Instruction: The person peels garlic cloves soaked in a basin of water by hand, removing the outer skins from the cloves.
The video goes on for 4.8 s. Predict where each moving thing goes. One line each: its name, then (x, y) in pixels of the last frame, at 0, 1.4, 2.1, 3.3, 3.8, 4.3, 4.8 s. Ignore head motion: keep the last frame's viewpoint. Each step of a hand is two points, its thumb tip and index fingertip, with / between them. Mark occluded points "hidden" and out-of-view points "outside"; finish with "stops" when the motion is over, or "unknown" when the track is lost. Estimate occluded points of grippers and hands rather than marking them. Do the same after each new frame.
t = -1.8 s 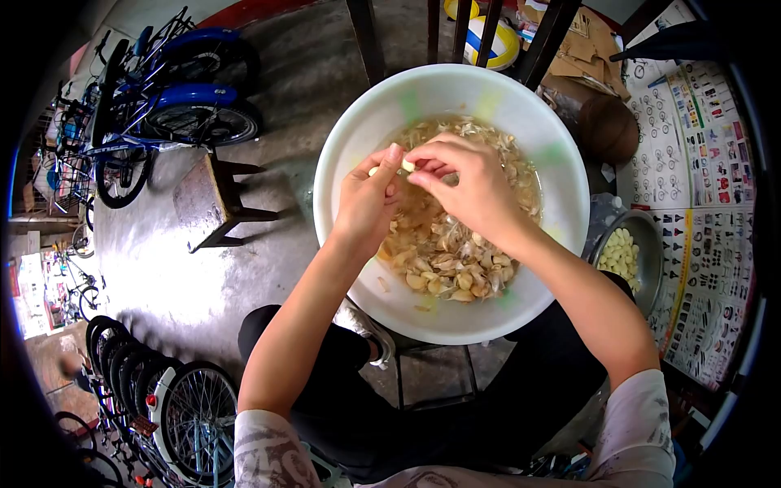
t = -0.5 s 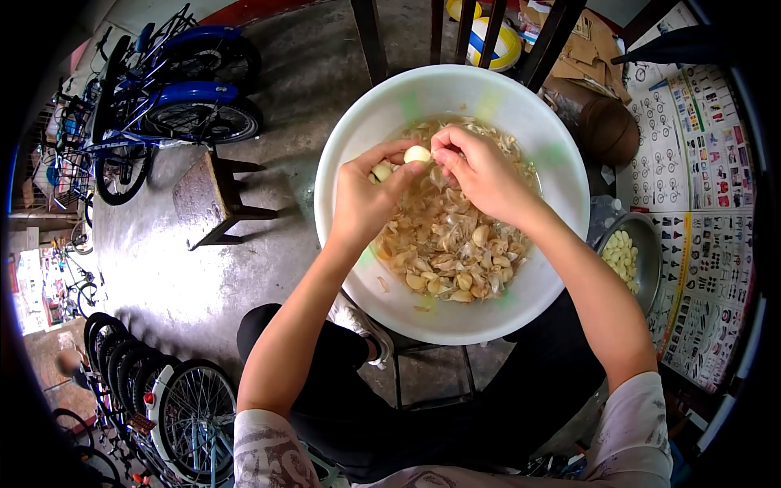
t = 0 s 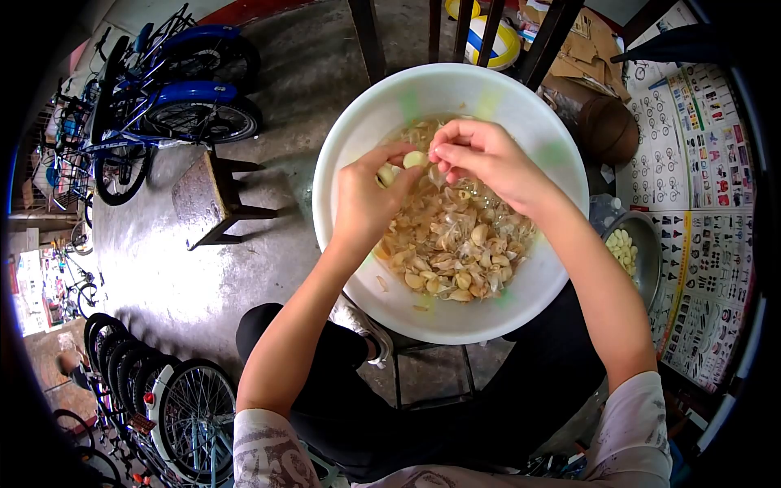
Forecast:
handful of peeled garlic cloves: (387, 174) (369, 130) (380, 137) hidden (382, 160) (388, 169) (393, 174)
left hand: (416, 172)/(408, 152) (384, 133)/(398, 128) (398, 144)/(408, 145) (378, 126)/(391, 128) (384, 162)/(389, 156) (413, 174)/(408, 172) (423, 178)/(405, 179)
right hand: (441, 147)/(436, 152) (394, 205)/(383, 173) (379, 247)/(368, 230) (474, 117)/(460, 115) (461, 178)/(447, 156) (445, 183)/(425, 160) (434, 167)/(427, 143)

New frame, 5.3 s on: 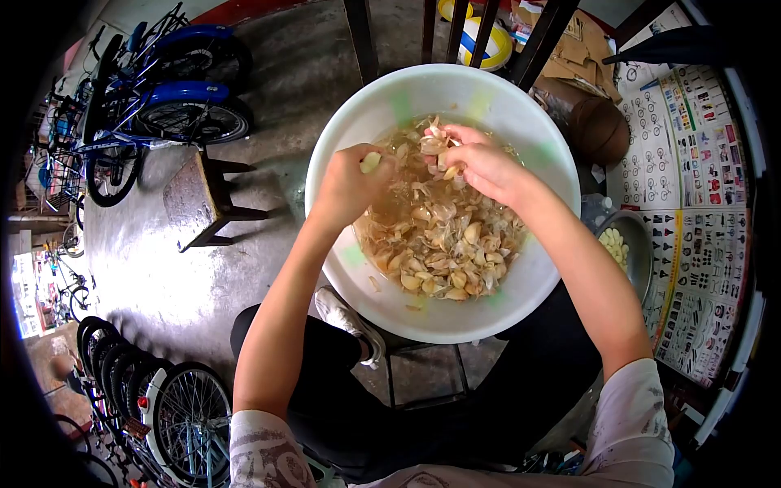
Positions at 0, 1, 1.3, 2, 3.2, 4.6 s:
garlic clove: (444, 160) (405, 159) (413, 154) (418, 157) (406, 168) (407, 156)
left hand: (391, 160)/(387, 162) (407, 166)/(401, 149) (409, 164)/(405, 147) (409, 163)/(398, 149) (401, 173)/(394, 166) (409, 167)/(403, 145)
right hand: (437, 154)/(425, 136) (414, 158)/(403, 150) (419, 159)/(404, 148) (428, 154)/(415, 147) (422, 168)/(412, 166) (418, 157)/(416, 159)

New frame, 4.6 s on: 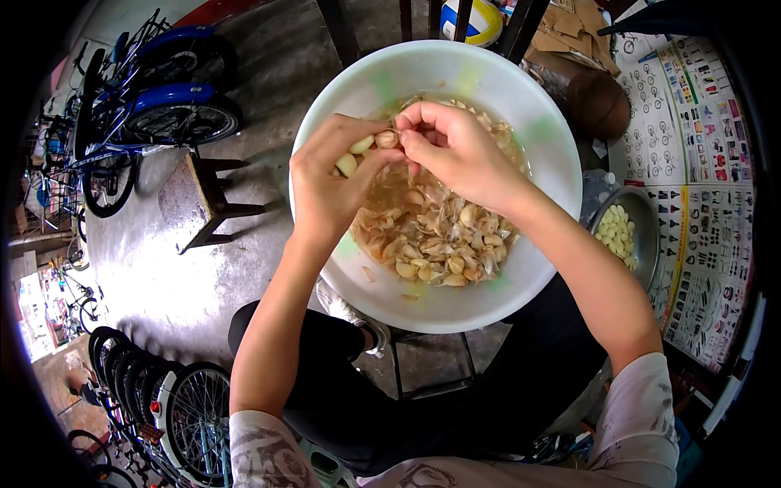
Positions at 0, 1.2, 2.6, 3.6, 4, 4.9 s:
handful of peeled garlic cloves: (351, 156) (334, 158) (350, 173) (322, 164) (345, 167) (282, 151)
garlic clove: (387, 139) (381, 130) (389, 142) (386, 146) (394, 142) (320, 120)
left hand: (390, 151)/(382, 128) (365, 136)/(386, 140) (377, 145)/(391, 139) (348, 130)/(366, 137) (386, 146)/(388, 141) (294, 115)/(314, 111)
right hand: (398, 140)/(397, 142) (410, 133)/(409, 126) (401, 142)/(402, 135) (404, 138)/(405, 134) (401, 137)/(406, 132) (440, 87)/(447, 81)

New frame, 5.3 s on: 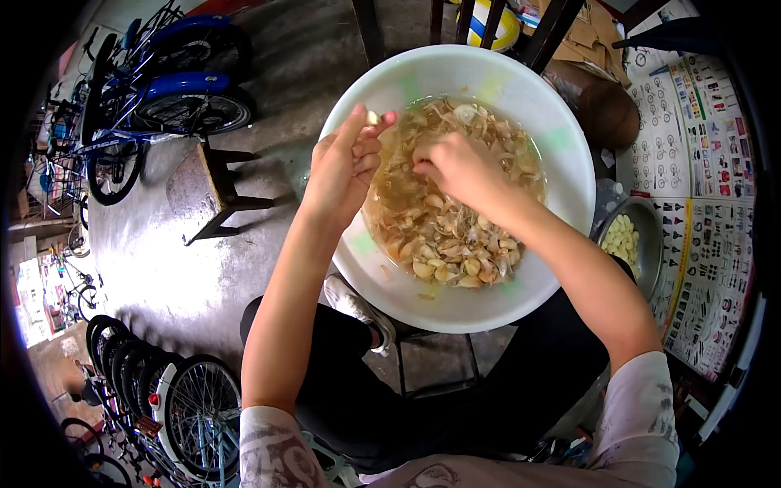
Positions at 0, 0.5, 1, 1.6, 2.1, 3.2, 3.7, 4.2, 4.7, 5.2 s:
handful of peeled garlic cloves: (341, 143) (374, 142) (362, 144) (367, 154) (370, 162) (397, 162) (393, 162) (400, 164) (378, 135) (363, 133)
tan garlic clove: hidden hidden hidden hidden hidden hidden (469, 156) (443, 143) (398, 116) (382, 108)
left hand: (357, 109)/(375, 116) (406, 137)/(412, 142) (384, 149)/(396, 139) (403, 133)/(399, 137) (404, 153)/(400, 139) (399, 165)/(395, 152) (399, 167)/(395, 154) (424, 159)/(433, 142) (406, 122)/(402, 123) (386, 110)/(392, 112)
right hand: (420, 161)/(422, 158) (436, 172)/(429, 162) (433, 150)/(425, 146) (413, 200)/(399, 193) (420, 151)/(413, 141) (469, 149)/(474, 125) (471, 140)/(453, 132) (448, 136)/(437, 127) (451, 124)/(437, 110) (491, 114)/(463, 90)

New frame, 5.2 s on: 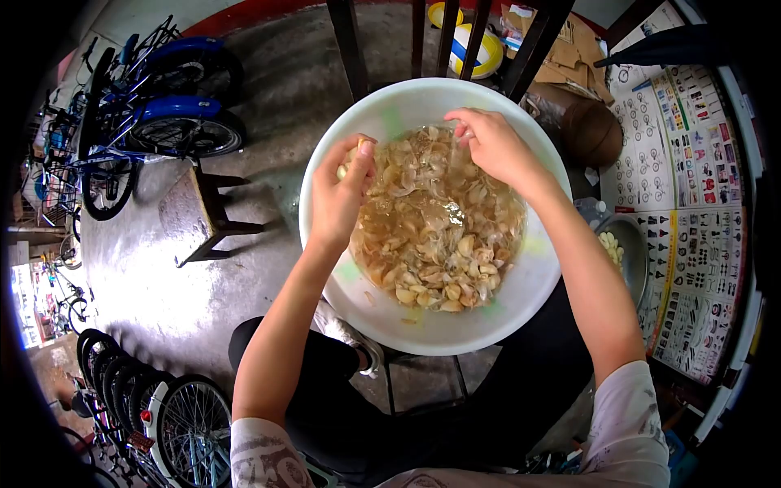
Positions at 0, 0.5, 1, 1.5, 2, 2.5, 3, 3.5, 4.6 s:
clump of wet garlic skins: hidden hidden hidden hidden hidden hidden (397, 205) (412, 189) (418, 150)
left hand: (367, 145)/(373, 146) (377, 157)/(379, 155) unknown
right hand: (470, 143)/(443, 121) (421, 183)/(409, 160) (373, 231)/(370, 180) (376, 203)/(363, 180) (366, 237)/(355, 206) (365, 210)/(364, 199) (391, 166)/(374, 173) (395, 168)/(386, 154) (409, 155)/(401, 135)

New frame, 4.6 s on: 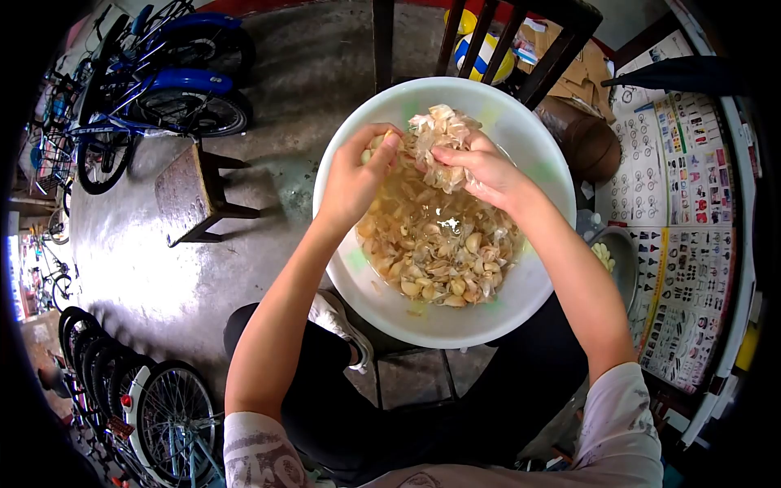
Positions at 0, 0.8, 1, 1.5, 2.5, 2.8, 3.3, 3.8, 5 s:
handful of peeled garlic cloves: (370, 150) (369, 145) (368, 145) (377, 157) (370, 158) (372, 162) (364, 154) (364, 159) (379, 169)
tan garlic clove: (390, 134) (387, 130) (386, 129) hidden hidden hidden (381, 145) (382, 150) (414, 154)
clump of wet garlic skins: (441, 144) (439, 139) (442, 141) (438, 140) (445, 155) (452, 153) (419, 139) hidden hidden
left hand: (396, 138)/(400, 138) (392, 132)/(396, 134) (392, 132)/(396, 131) (396, 149)/(400, 154) (395, 157)/(385, 149) (395, 162)/(386, 156) (390, 149)/(386, 146) (394, 156)/(390, 154) (403, 158)/(412, 151)
right hand: (433, 147)/(423, 128) (434, 146)/(427, 123) (432, 151)/(432, 126) (426, 148)/(425, 131) (454, 114)/(434, 124) (445, 125)/(438, 136) (408, 147)/(420, 135) (456, 169)/(464, 159) (428, 165)/(422, 145)

